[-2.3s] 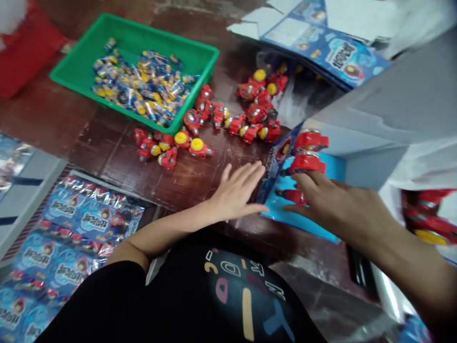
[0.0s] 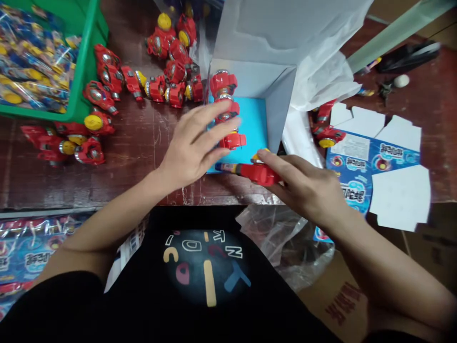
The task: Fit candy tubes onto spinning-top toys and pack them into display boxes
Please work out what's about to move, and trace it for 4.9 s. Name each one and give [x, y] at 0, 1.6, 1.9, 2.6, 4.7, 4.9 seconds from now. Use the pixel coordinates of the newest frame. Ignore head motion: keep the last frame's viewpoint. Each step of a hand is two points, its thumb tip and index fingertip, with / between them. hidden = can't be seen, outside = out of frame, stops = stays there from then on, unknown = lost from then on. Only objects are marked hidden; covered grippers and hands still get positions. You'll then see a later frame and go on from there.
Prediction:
red spinning-top toy: [258, 171] [228, 169] stops
red spinning-top toy: hidden [137, 154] [140, 185] [237, 137] [253, 151] [253, 151]
left hand: [229, 161]/[237, 138] [65, 115]/[71, 113] [73, 98]/[63, 94] [175, 154]/[189, 144] [70, 94]/[57, 97] [45, 88]/[37, 76]
right hand: [264, 179]/[256, 156] [120, 164]/[138, 144] [137, 203]/[130, 176] [221, 154]/[234, 125] [79, 138]/[75, 128] [107, 133]/[94, 112]

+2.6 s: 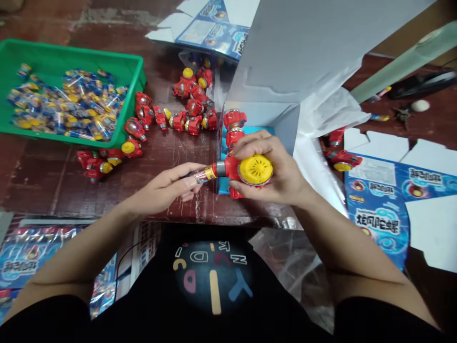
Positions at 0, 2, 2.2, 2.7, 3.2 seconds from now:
red spinning-top toy: [246, 170] [260, 182] [260, 182] [260, 182] hidden
red spinning-top toy: hidden hidden [138, 151] [207, 164] [295, 149]
yellow-capped candy tube: hidden hidden [95, 119] [173, 170] [241, 157]
left hand: [195, 178]/[206, 169] [114, 125]/[104, 127] [99, 123]/[95, 114] [179, 177]/[189, 168] [228, 180]/[243, 138]
right hand: [234, 181]/[244, 161] [116, 159]/[114, 151] [139, 156]/[131, 139] [199, 182]/[194, 164] [292, 163]/[279, 139]

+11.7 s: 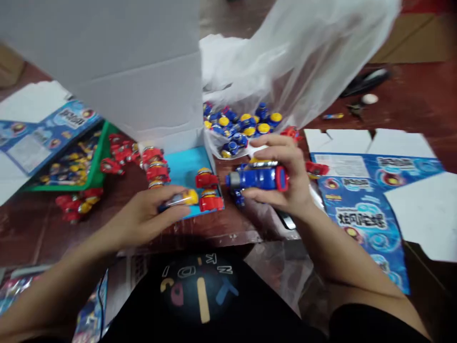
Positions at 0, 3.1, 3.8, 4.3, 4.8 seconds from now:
blue spinning-top toy: [258, 177] [179, 154] stops
blue spinning-top toy: hidden [200, 162] [177, 185] [185, 141] [176, 171]
yellow-capped candy tube: hidden [94, 164] [151, 197] [158, 157] hidden
right hand: [244, 191]/[255, 156] [190, 180]/[187, 157] [162, 196]/[167, 178] [182, 157]/[181, 134] [178, 174]/[177, 171]

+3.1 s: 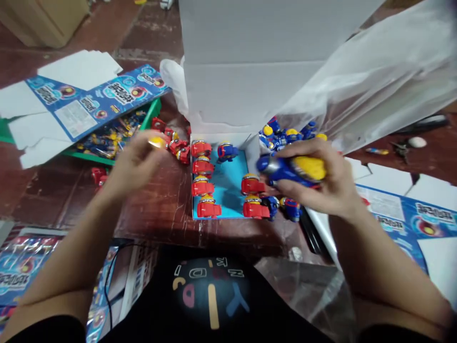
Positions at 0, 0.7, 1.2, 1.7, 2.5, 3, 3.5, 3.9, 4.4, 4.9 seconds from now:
blue spinning-top toy: [293, 170] [250, 186] [270, 144] [227, 169] stops
blue spinning-top toy: hidden hidden hidden hidden [309, 180] [284, 184] [248, 190] [248, 201] [234, 196] [226, 193]
yellow-capped candy tube: [157, 143] [218, 191] [232, 152] hidden hidden hidden hidden hidden hidden hidden
yellow-capped candy tube: hidden hidden hidden hidden hidden hidden [198, 190] [210, 206] hidden hidden
left hand: [161, 154]/[161, 142] [213, 194]/[228, 180] [228, 159]/[226, 134] [225, 150]/[229, 147] [163, 148]/[165, 145] unknown
right hand: [270, 184]/[277, 161] [238, 194]/[234, 176] [266, 159]/[264, 135] [231, 172]/[227, 169] [299, 191]/[304, 166] unknown

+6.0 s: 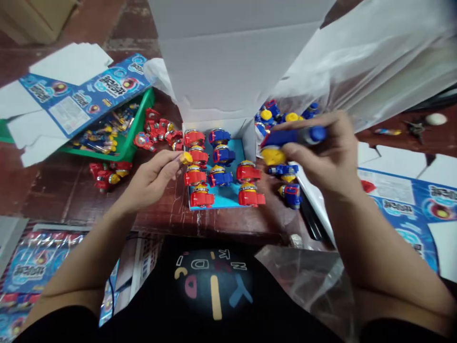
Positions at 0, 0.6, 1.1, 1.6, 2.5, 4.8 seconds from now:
blue spinning-top toy: hidden [229, 181] [232, 181] [233, 186] [278, 180] [237, 199]
yellow-capped candy tube: [183, 158] [200, 184] [189, 186] [190, 190] [228, 191] hidden
left hand: [179, 166]/[186, 158] [205, 192]/[208, 181] [198, 195]/[200, 183] [196, 200]/[199, 186] [210, 216]/[211, 187] [189, 154]/[191, 146]

